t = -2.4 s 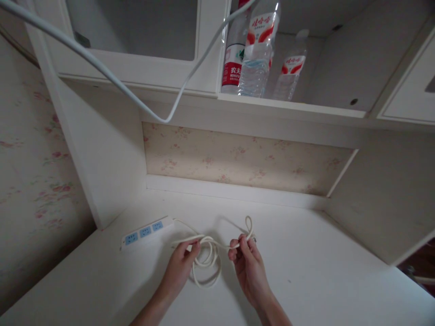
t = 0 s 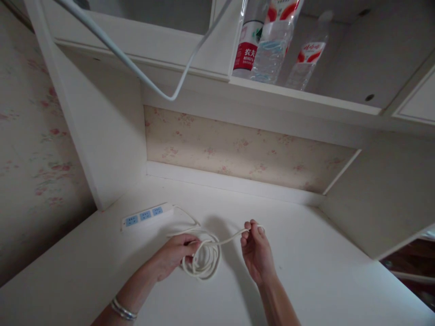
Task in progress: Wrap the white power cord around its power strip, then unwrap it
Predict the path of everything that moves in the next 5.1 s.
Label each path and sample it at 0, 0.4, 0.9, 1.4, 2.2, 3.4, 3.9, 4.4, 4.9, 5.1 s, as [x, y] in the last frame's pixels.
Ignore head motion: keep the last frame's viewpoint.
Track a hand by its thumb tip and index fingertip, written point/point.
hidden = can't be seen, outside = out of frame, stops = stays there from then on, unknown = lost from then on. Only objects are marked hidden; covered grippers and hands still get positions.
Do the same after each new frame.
white power cord with plug: [204, 254] [196, 244] [203, 253] [207, 255] [207, 257] [205, 236] [214, 241] [213, 241] [216, 240] [222, 248]
left hand: [203, 246]/[201, 251] [192, 227]/[187, 238] [205, 242]/[208, 242] [204, 244]/[205, 246] [210, 254]/[209, 262] unknown
right hand: [253, 225]/[252, 224] [231, 234]/[229, 235] [239, 232]/[235, 235] [244, 227]/[240, 225] [229, 233]/[222, 228] [213, 246]/[208, 247] [257, 224]/[250, 225] [251, 229]/[243, 224] [250, 222]/[243, 224] [242, 208]/[237, 211]

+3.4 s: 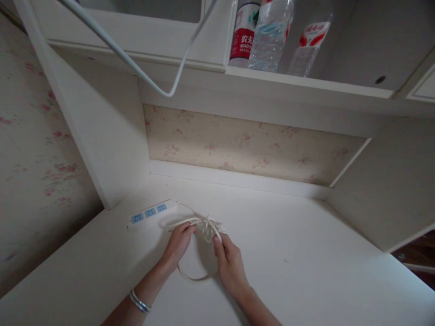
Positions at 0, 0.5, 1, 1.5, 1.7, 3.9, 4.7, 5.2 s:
white power cord with plug: [207, 231] [217, 236] [216, 235] [219, 234] [225, 242] [199, 220] [200, 221] [200, 225]
right hand: [216, 240]/[211, 241] [259, 218]/[253, 219] [254, 223]/[246, 218] [253, 216]/[246, 218] [245, 202]/[240, 206] [198, 215]/[195, 209] [218, 220]/[215, 214] [228, 240]/[221, 237]

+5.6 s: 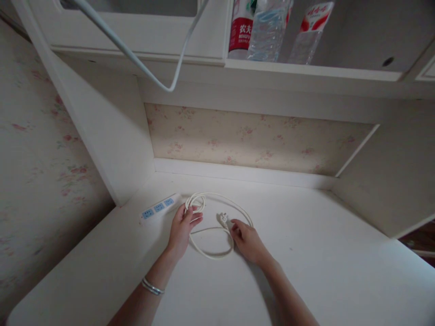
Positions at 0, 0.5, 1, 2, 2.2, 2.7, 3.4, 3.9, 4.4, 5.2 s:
white power cord with plug: [204, 216] [203, 218] [220, 223] [221, 224] [223, 222] [223, 224] [225, 225] [226, 226] [228, 222] [219, 223]
left hand: [192, 208]/[194, 208] [199, 211]/[200, 205] [214, 226]/[220, 219] [219, 228]/[223, 226] [220, 230]/[224, 230] [221, 230]/[226, 231] [204, 216]/[203, 230] [215, 227]/[223, 235] [205, 241]/[207, 249] [226, 231]/[231, 242]
right hand: [234, 232]/[229, 223] [261, 224]/[254, 216] [235, 225]/[235, 208] [230, 231]/[224, 223] [226, 230]/[223, 231] [227, 223]/[222, 233] [247, 216]/[242, 221] [239, 219]/[235, 221] [255, 213]/[251, 218] [228, 229]/[223, 224]

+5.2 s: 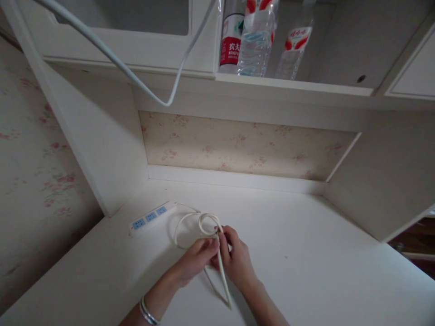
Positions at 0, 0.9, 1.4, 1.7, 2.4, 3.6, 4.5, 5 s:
white power cord with plug: [212, 232] [216, 235] [229, 236] [225, 226] [206, 222] [213, 228] [235, 235] [227, 228]
left hand: [220, 240]/[225, 253] [195, 240]/[197, 243] [225, 273]/[234, 271] [219, 251]/[228, 240] [210, 239]/[211, 228] [191, 220]/[195, 216] [221, 255]/[223, 267] [198, 232]/[202, 231]
right hand: [221, 239]/[217, 234] [246, 223]/[243, 228] [254, 215]/[252, 217] [235, 188]/[236, 191] [211, 253]/[212, 233] [289, 212]/[290, 207] [236, 221]/[232, 219] [234, 232]/[232, 223]

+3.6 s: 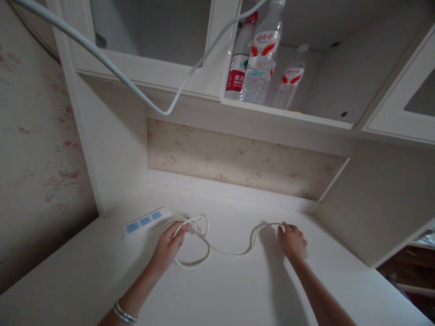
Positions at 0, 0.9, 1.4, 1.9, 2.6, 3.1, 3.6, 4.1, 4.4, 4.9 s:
white power cord with plug: [205, 238] [226, 245] [219, 238] [221, 242] [217, 245] [216, 242] [212, 242] [212, 239] stops
left hand: [185, 227]/[189, 223] [211, 264]/[212, 277] [191, 240]/[195, 240] [199, 240]/[203, 243] [213, 262]/[214, 258] [207, 252]/[210, 255] [205, 249]/[206, 257] [198, 241]/[192, 252] [195, 238]/[193, 248] [196, 241]/[201, 241]
right hand: [281, 228]/[282, 223] [228, 232]/[224, 230] [225, 243]/[225, 233] [220, 241]/[219, 240] [208, 252]/[207, 243] [218, 250]/[211, 236] [218, 241]/[209, 240] [225, 236]/[217, 240] [228, 235]/[218, 237] [231, 233]/[227, 234]

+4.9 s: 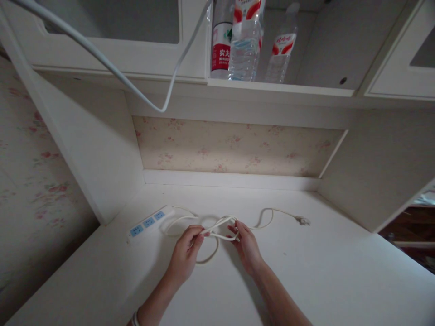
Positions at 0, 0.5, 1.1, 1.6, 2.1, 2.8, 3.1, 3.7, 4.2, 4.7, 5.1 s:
white power cord with plug: [220, 229] [219, 234] [222, 236] [217, 235] [219, 232] [223, 242] [222, 246] [214, 251] [215, 257] [212, 258] [219, 257]
left hand: [203, 235]/[208, 235] [213, 247]/[214, 260] [216, 252]/[212, 280] [207, 238]/[210, 243] [205, 239]/[208, 248] [212, 292]/[213, 313] outside [223, 279]/[226, 279] [210, 253]/[219, 251] [216, 256]/[220, 259] [197, 247]/[202, 246]
right hand: [238, 222]/[234, 223] [237, 223]/[230, 223] [239, 222]/[235, 221] [238, 223]/[232, 225] [246, 220]/[239, 221] [257, 217]/[251, 216] [255, 216]/[252, 217] [242, 220]/[237, 228] [242, 220]/[236, 228] [241, 221]/[237, 228] [252, 219]/[249, 225]

